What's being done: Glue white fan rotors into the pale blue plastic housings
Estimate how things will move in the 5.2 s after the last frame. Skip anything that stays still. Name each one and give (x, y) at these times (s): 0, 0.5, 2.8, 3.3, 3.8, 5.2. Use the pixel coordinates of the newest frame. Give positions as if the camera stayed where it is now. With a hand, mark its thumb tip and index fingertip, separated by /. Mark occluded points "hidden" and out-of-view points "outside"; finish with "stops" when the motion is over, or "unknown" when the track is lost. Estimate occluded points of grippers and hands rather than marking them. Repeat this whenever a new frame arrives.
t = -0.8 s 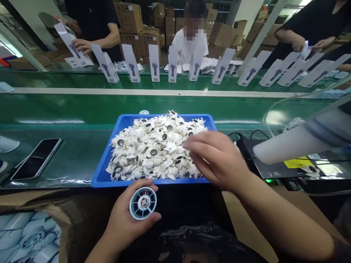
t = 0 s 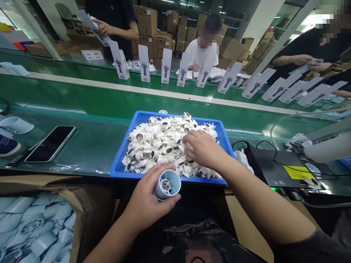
pale blue plastic housing: (167, 185) (170, 177) (139, 110) stops
pale blue plastic housing: hidden hidden hidden hidden (146, 189) (160, 192)
white fan rotor: (188, 145) (174, 175) (136, 110) hidden hidden hidden
white tapered glue dispenser: (330, 145) (330, 145) (330, 145) (330, 145) (333, 152) (307, 169)
left hand: (175, 192)/(173, 168) (178, 177)/(178, 164) unknown
right hand: (187, 150)/(184, 147) (183, 177)/(173, 171) unknown

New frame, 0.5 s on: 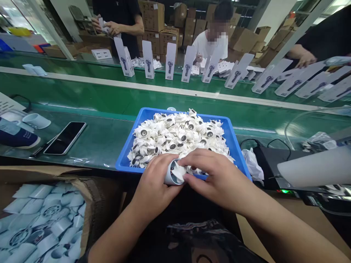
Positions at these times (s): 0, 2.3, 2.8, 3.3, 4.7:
pale blue plastic housing: (173, 173) (144, 107) stops
pale blue plastic housing: hidden hidden hidden (148, 183) (162, 187)
white fan rotor: (178, 172) (141, 107) hidden hidden hidden
white tapered glue dispenser: (317, 167) (317, 167) (317, 167) (347, 154) (325, 171)

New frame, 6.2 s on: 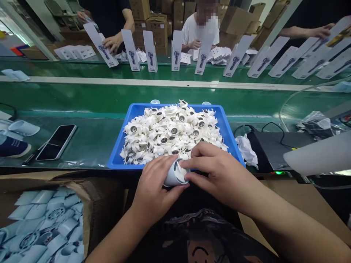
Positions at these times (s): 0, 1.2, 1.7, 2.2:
pale blue plastic housing: (174, 175) (165, 188) (121, 125) (122, 107)
white fan rotor: (180, 172) (168, 186) (123, 121) (122, 103)
left hand: (184, 179)/(179, 158) (171, 190)/(166, 170) (131, 127)/(119, 113) (120, 111)/(110, 102)
right hand: (187, 171)/(179, 166) (170, 188)/(165, 184) (226, 173)/(215, 168) (224, 175)/(217, 173)

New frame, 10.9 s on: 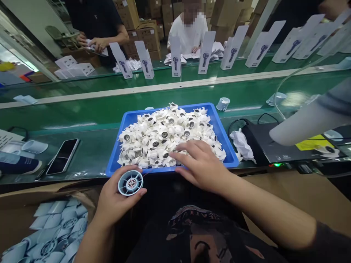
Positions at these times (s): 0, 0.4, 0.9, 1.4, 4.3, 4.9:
pale blue plastic housing: (131, 183) (101, 205) (94, 204) (96, 204) hidden (215, 189)
white tapered glue dispenser: (313, 118) (313, 118) (313, 118) (313, 118) outside (320, 120)
left hand: (144, 185)/(136, 170) (117, 203)/(108, 187) (108, 200)/(100, 187) (109, 202)/(103, 187) unknown
right hand: (175, 167)/(174, 154) (174, 160)/(172, 158) (176, 149)/(176, 146) (174, 157)/(176, 157) outside unknown

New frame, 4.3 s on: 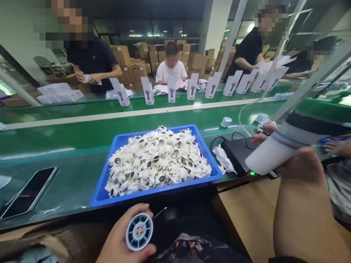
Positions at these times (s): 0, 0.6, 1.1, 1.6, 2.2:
pale blue plastic housing: hidden (205, 200) (207, 200) (150, 207) (162, 202)
white tapered glue dispenser: (288, 140) (254, 137) (252, 134) (276, 132) (276, 132)
right hand: (292, 145)/(276, 126) (287, 114)/(221, 115) (287, 109)/(231, 109) (199, 158)/(199, 151) (188, 166)/(184, 174)

